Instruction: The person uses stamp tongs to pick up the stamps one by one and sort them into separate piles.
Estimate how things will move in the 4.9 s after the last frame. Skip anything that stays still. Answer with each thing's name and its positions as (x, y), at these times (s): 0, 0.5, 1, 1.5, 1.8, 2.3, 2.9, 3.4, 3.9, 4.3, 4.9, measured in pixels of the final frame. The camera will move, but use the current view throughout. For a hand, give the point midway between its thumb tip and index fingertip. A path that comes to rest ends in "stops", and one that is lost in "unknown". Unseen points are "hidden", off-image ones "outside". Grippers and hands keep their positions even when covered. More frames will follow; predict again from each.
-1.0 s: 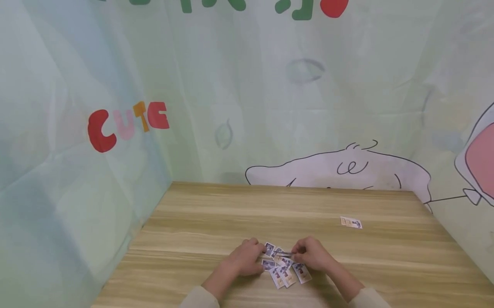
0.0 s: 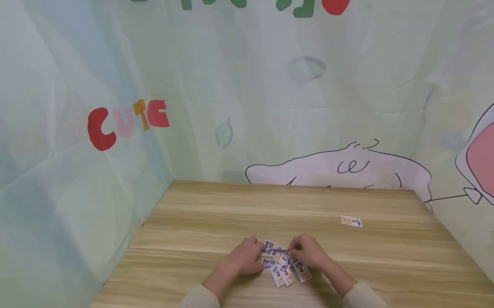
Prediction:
metal stamp tongs: (282, 250) (282, 249) (283, 250) (286, 247) (288, 242) (288, 238) (289, 232) (283, 226) (280, 225) stops
small dark blue stamp: (269, 247) (269, 244) (268, 245) (271, 241) (274, 236) (274, 231) (275, 224) (270, 220) (268, 218) stops
left hand: (255, 256) (257, 259) (258, 262) (262, 275) (267, 283) (268, 284) stops
right hand: (280, 252) (281, 250) (282, 252) (284, 249) (286, 243) (286, 240) (286, 233) (280, 227) (276, 224) stops

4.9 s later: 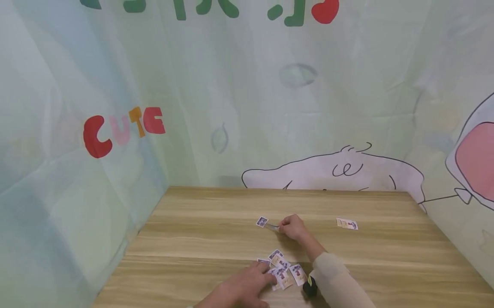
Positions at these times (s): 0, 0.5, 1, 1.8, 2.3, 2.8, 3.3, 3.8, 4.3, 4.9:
metal stamp tongs: (273, 227) (276, 228) (281, 233) (287, 248) (292, 255) (298, 266) (299, 277) (304, 287) (303, 287) (303, 281)
right hand: (270, 227) (274, 230) (278, 235) (286, 249) (291, 257) (297, 268) (299, 278) (303, 287) (304, 287) (301, 281)

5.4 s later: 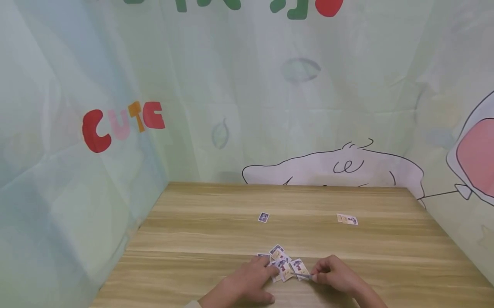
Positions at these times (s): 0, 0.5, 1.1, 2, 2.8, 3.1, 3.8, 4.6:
metal stamp tongs: (304, 276) (307, 276) (310, 274) (326, 260) (339, 248) (343, 245) (359, 239) (371, 235)
orange and purple illustrated stamp: (286, 270) (288, 269) (290, 266) (307, 247) (322, 235) (327, 231) (343, 224) (357, 221)
left hand: (267, 284) (267, 283) (266, 284) (272, 286) (281, 280) (282, 281) (284, 283) (285, 284)
right hand: (302, 275) (305, 276) (307, 274) (323, 262) (337, 252) (341, 249) (356, 243) (366, 242)

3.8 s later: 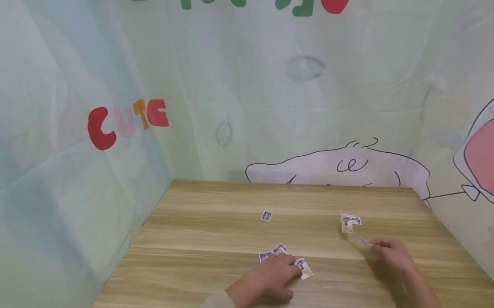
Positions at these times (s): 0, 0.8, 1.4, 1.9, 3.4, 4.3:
metal stamp tongs: (363, 240) (375, 235) (370, 233) (375, 235) (355, 248) (340, 270)
orange and purple illustrated stamp: (347, 224) (361, 221) (357, 219) (361, 222) stops
right hand: (359, 243) (370, 242) (368, 238) (371, 239) (353, 253) (340, 269)

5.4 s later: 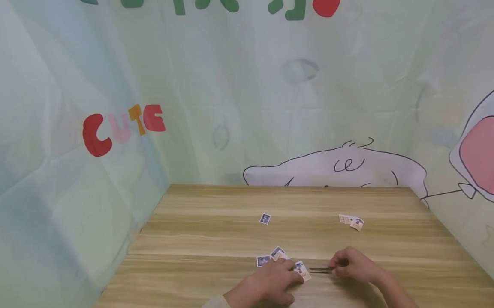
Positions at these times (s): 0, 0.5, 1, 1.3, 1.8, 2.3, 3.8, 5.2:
metal stamp tongs: (322, 270) (317, 269) (317, 271) (318, 271) (322, 270) (330, 265) (352, 248) (369, 238)
orange and purple illustrated stamp: (303, 271) (303, 271) (303, 271) (304, 271) (306, 270) (312, 262) (335, 242) (352, 229)
left hand: (288, 287) (289, 287) (288, 287) (287, 287) (285, 286) (275, 281) (268, 275) (271, 275)
right hand: (320, 268) (316, 267) (316, 268) (318, 268) (321, 269) (327, 265) (349, 250) (366, 242)

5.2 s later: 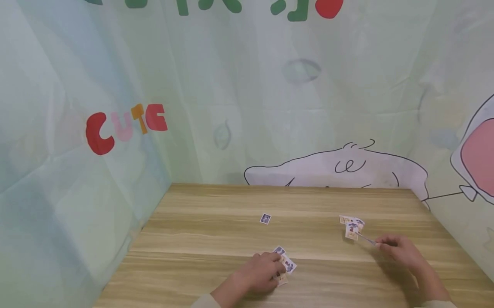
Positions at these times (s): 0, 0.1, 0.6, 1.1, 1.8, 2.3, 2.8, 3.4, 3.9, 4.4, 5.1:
metal stamp tongs: (369, 240) (370, 239) (374, 237) (372, 238) (367, 238) (368, 240) (365, 244) (345, 253) (334, 260) (326, 268) (315, 272)
right hand: (366, 243) (367, 242) (372, 240) (369, 240) (363, 238) (366, 242) (362, 248) (342, 256) (332, 262) (324, 270) (312, 273)

